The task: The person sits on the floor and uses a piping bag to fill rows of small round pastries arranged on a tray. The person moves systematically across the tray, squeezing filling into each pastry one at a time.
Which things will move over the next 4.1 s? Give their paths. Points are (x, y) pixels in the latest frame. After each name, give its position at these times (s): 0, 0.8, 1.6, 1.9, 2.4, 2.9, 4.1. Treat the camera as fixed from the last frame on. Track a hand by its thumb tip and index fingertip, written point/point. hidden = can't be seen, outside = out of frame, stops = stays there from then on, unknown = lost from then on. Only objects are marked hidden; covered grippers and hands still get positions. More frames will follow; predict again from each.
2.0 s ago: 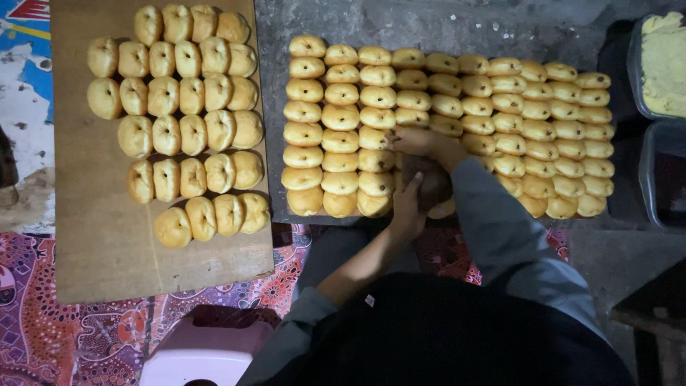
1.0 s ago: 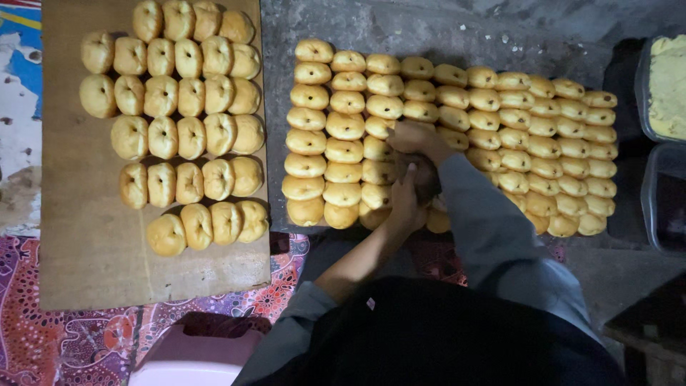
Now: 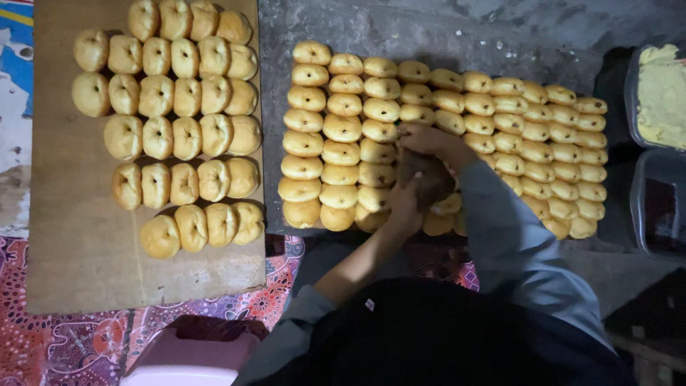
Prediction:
piping bag of chocolate filling: (426, 174) (419, 158) (413, 156) (414, 155) (414, 153) (423, 184) (394, 169)
left hand: (417, 177)/(419, 167) (409, 152)/(416, 148) (397, 146)/(410, 143) (398, 147)/(411, 145) (403, 146)/(414, 148) (425, 192)/(415, 171) (405, 170)/(407, 172)
right hand: (397, 140)/(391, 135) (386, 129)/(391, 128) (382, 123)/(391, 122) (385, 119)/(394, 122) (385, 116)/(389, 120) (398, 154)/(398, 149) (365, 132)/(368, 129)

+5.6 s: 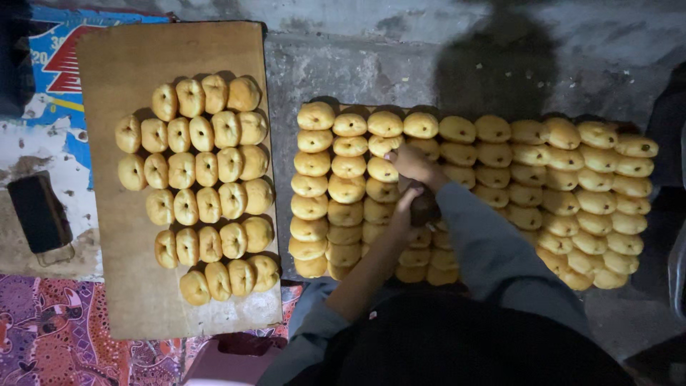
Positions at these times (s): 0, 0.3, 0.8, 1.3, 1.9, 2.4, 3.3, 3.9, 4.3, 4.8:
piping bag of chocolate filling: (419, 197) (419, 200) (422, 193) (422, 177) (424, 178) (429, 180) (393, 298) (369, 311) (366, 316) (364, 307)
left hand: (418, 189)/(431, 190) (421, 194)/(434, 196) (428, 194)/(431, 187) (426, 172)/(433, 169) (423, 169)/(435, 171) (432, 180)/(439, 174) (400, 314)/(401, 297) (370, 316)/(371, 301) (360, 335)/(373, 322) (353, 321)/(369, 310)
right hand: (386, 156)/(397, 156) (385, 159)/(390, 155) (391, 164)/(395, 149) (387, 145)/(393, 140) (386, 142)/(397, 139) (386, 145)/(390, 136) (383, 285)/(385, 271) (357, 283)/(360, 277) (356, 273)/(360, 269) (359, 264)/(359, 259)

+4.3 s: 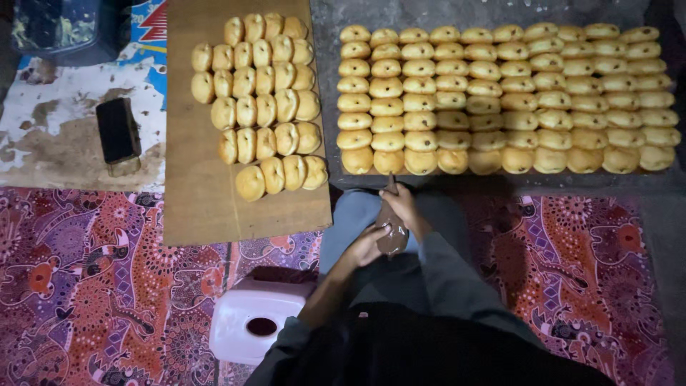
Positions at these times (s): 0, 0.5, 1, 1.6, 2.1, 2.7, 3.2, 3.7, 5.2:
piping bag of chocolate filling: (391, 223) (389, 217) (387, 217) (392, 221) (411, 196) (410, 192) (408, 191) (414, 191) (414, 167)
left hand: (387, 226)/(398, 222) (380, 218)/(393, 219) (378, 217)/(391, 214) (391, 225)/(388, 210) (415, 210)/(409, 193) (409, 197)/(409, 183) (402, 192)/(404, 185) (408, 199)/(409, 187) (407, 165)/(414, 158)
right hand: (379, 190)/(383, 190) (381, 177)/(381, 181) (390, 171)/(386, 175) (384, 188)/(389, 182) (394, 167)/(404, 156) (389, 163)/(401, 162) (392, 156)/(400, 159) (398, 158)/(405, 157) (395, 135)/(403, 139)

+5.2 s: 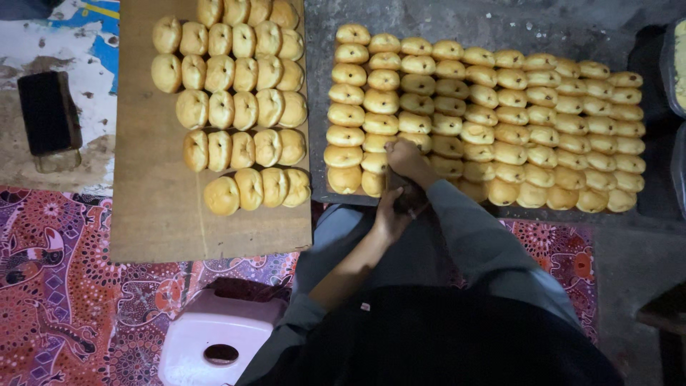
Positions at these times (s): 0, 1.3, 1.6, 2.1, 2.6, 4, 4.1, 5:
piping bag of chocolate filling: (403, 188) (419, 173) (416, 166) (415, 158) (416, 157) (407, 141) stops
left hand: (400, 190)/(407, 180) (433, 195)/(421, 174) (432, 184)/(420, 163) (431, 183)/(427, 165) (423, 170)/(419, 159) (407, 149)/(404, 137) (408, 148)/(405, 136) (427, 167)/(420, 145)
right hand: (385, 146)/(392, 152) (398, 146)/(400, 135) (390, 142)/(394, 139) (390, 130)/(394, 126) (394, 124)/(401, 124) (388, 101)/(397, 104) (388, 101)/(397, 105) (395, 103)/(395, 114)

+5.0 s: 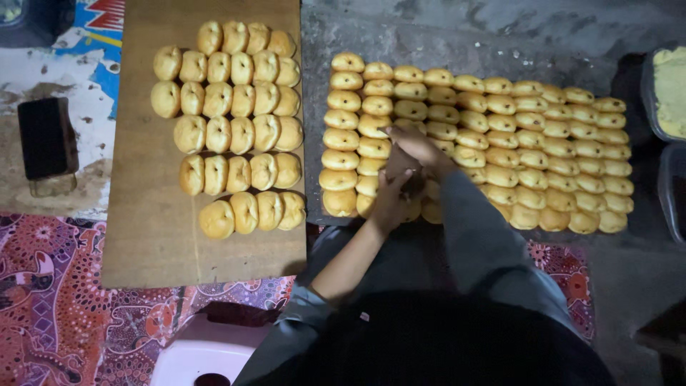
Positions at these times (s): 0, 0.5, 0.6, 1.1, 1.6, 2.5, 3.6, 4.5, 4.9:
piping bag of chocolate filling: (403, 167) (409, 169) (408, 164) (408, 152) (407, 153) (406, 154) (442, 187) (414, 111) (410, 106)
left hand: (419, 191)/(412, 170) (413, 186)/(409, 162) (417, 184)/(404, 160) (419, 170)/(409, 152) (418, 178)/(417, 171) (415, 181)/(412, 178) (394, 246)/(395, 213) (264, 216)/(279, 194) (238, 231)/(253, 211)
right hand: (388, 129)/(387, 140) (391, 145)/(391, 134) (391, 141)/(390, 121) (386, 129)/(393, 131) (381, 126)/(388, 124) (387, 119)/(398, 120) (439, 179)/(440, 151) (393, 109)/(391, 98) (388, 106)/(395, 99)

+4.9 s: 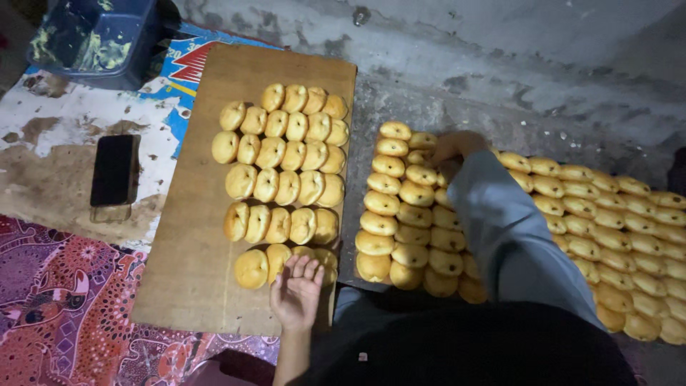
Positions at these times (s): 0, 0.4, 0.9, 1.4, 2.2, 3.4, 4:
piping bag of chocolate filling: (450, 166) (451, 175) (452, 181) (455, 172) (446, 165) (450, 193) (410, 335)
left hand: (277, 275)/(294, 257) (263, 273)/(279, 256) (249, 277)/(265, 259) (251, 278)/(265, 260) (258, 266)/(271, 252) (299, 260)/(317, 251) (421, 360)/(417, 341)
right hand: (429, 165)/(435, 158) (425, 168)/(434, 160) (426, 167)/(435, 166) (433, 154)/(428, 147) (421, 139)/(436, 148) (431, 158)/(434, 168) (409, 308)/(410, 296)

